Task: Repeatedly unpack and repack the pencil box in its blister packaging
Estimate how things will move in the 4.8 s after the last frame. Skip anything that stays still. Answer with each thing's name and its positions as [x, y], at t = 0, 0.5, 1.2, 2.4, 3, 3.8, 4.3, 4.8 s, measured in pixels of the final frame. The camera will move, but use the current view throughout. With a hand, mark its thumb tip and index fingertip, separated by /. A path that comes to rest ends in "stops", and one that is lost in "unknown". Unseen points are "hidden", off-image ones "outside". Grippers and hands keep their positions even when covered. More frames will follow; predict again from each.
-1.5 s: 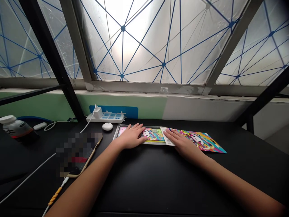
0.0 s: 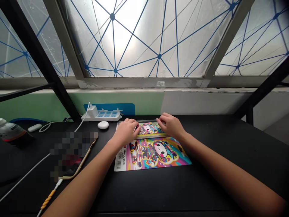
green cartoon pencil box: [143, 128] [143, 129] [145, 129] [147, 162] [149, 161] [154, 163] [148, 153] [152, 154]
left hand: [141, 127]/[140, 127] [141, 129]/[141, 126] [141, 129]/[141, 126] [122, 164]/[126, 153] [127, 171]/[122, 145] [129, 175]/[118, 144] unknown
right hand: [156, 121]/[159, 126] [156, 127]/[158, 124] [155, 132]/[155, 124] [176, 160]/[169, 156] [172, 170]/[168, 148] [183, 149]/[177, 152] [178, 162]/[172, 147] [177, 156]/[174, 152]

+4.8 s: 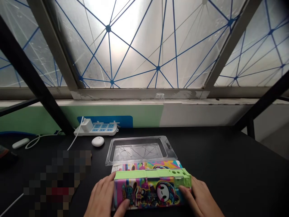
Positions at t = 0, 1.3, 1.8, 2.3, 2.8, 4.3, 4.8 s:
colorful printed backing card: [146, 167] [146, 167] [146, 167] [146, 167] [146, 167] [146, 167] [156, 175]
green cartoon pencil box: [152, 188] [147, 186] [146, 201] [148, 195] [147, 192] [139, 158] [130, 154]
left hand: [122, 197]/[120, 177] [119, 195]/[114, 168] [108, 194]/[121, 173] [120, 207]/[119, 174] [103, 201]/[117, 175] [143, 152]/[136, 136] [133, 148]/[129, 138]
right hand: [180, 185]/[176, 178] [147, 169]/[146, 171] [154, 195]/[151, 195] outside/[174, 180] [183, 193]/[177, 172] [150, 174]/[148, 172] [133, 206]/[135, 185]

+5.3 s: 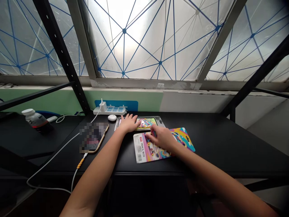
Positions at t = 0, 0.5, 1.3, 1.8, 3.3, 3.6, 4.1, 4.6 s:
colorful printed backing card: [163, 145] [183, 130] [187, 129] [175, 133] [159, 129] [155, 125] [153, 126] [150, 130]
clear plastic blister tray: [140, 124] [140, 126] [142, 126] [147, 128] [156, 131] [155, 126] [155, 121] [151, 124]
green cartoon pencil box: [139, 123] [139, 126] [140, 126] [144, 128] hidden hidden [154, 122] [149, 123]
left hand: [141, 121]/[137, 116] [146, 124]/[145, 119] [147, 125]/[146, 120] [154, 123]/[154, 120] [150, 125]/[148, 122] [149, 120]/[146, 116] [147, 126]/[146, 124] [148, 131]/[145, 118]
right hand: [147, 132]/[152, 131] [165, 123]/[170, 127] [170, 120]/[173, 123] [158, 121]/[161, 126] [170, 121]/[171, 123] [169, 118]/[172, 118] [169, 128]/[174, 126] [164, 129]/[166, 126]

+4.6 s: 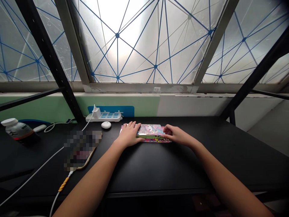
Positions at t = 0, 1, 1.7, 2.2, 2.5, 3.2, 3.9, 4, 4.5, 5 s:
colorful printed backing card: [147, 138] [149, 124] [145, 131] [145, 131] [145, 131] [160, 130] [173, 130] [178, 132] [181, 139] [151, 148]
clear plastic blister tray: [147, 133] [149, 128] [145, 135] [144, 135] [143, 135] [140, 135] [144, 130] stops
green cartoon pencil box: [146, 131] [145, 129] [139, 136] hidden hidden hidden [132, 131] stops
left hand: [144, 140]/[141, 125] [144, 129]/[140, 117] [145, 138]/[142, 134] [145, 140]/[141, 123] [145, 140]/[141, 124] [146, 141]/[140, 124] [142, 133]/[139, 124] [141, 134]/[138, 125] [137, 130]/[137, 124] [142, 132]/[142, 126]
right hand: [162, 136]/[164, 133] [163, 132]/[168, 119] [161, 137]/[160, 131] [147, 150]/[142, 132] [148, 148]/[143, 133] [167, 137]/[165, 132] [157, 137]/[149, 129] [162, 138]/[154, 129] [168, 139]/[157, 131] [127, 154]/[124, 150]

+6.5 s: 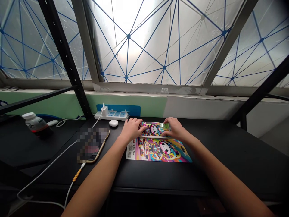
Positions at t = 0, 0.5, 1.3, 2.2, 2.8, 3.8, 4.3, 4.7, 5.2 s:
green cartoon pencil box: [151, 129] [162, 143] [162, 157] [164, 160] [160, 155] [156, 152] [156, 153] [159, 158] [157, 150]
left hand: [146, 127]/[143, 122] [149, 146]/[150, 138] [142, 165]/[134, 140] [145, 168]/[134, 139] [139, 157]/[133, 145] [139, 160]/[131, 137] [128, 148]/[134, 142] [135, 155]/[131, 142] [128, 151]/[129, 139]
right hand: [162, 133]/[163, 125] [180, 146]/[176, 139] [177, 170]/[173, 147] [187, 149]/[184, 142] [181, 156]/[177, 149] [152, 141]/[154, 144] [162, 150]/[164, 156] [186, 172]/[181, 147] [184, 155]/[178, 155]

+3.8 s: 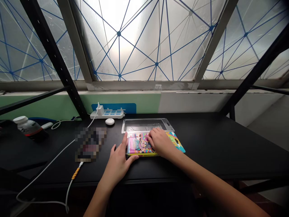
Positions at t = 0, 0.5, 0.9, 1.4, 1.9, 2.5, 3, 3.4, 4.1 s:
colorful printed backing card: [154, 143] [154, 143] [154, 143] [154, 143] [154, 143] [154, 143] [152, 136] [151, 129] [153, 144]
clear plastic blister tray: [148, 125] [148, 125] [148, 125] [148, 125] [148, 125] [148, 125] [148, 125] [140, 122] [137, 124]
green cartoon pencil box: [150, 145] [150, 146] [153, 150] [151, 143] [151, 139] [146, 125] [145, 124] [139, 123] [135, 124]
left hand: [135, 153]/[127, 133] [124, 143]/[131, 137] [132, 150]/[127, 138] [125, 146]/[126, 135] [136, 148]/[126, 127] [132, 124]/[130, 121] [149, 125]/[146, 118] [142, 124]/[139, 117] [139, 121]/[139, 123]
right hand: [147, 136]/[150, 138] [156, 142]/[158, 148] [179, 161]/[175, 139] [178, 146]/[173, 147] [173, 144]/[173, 140] [161, 129]/[161, 124] [143, 153]/[139, 145] [140, 164]/[133, 141] [140, 145]/[146, 142]

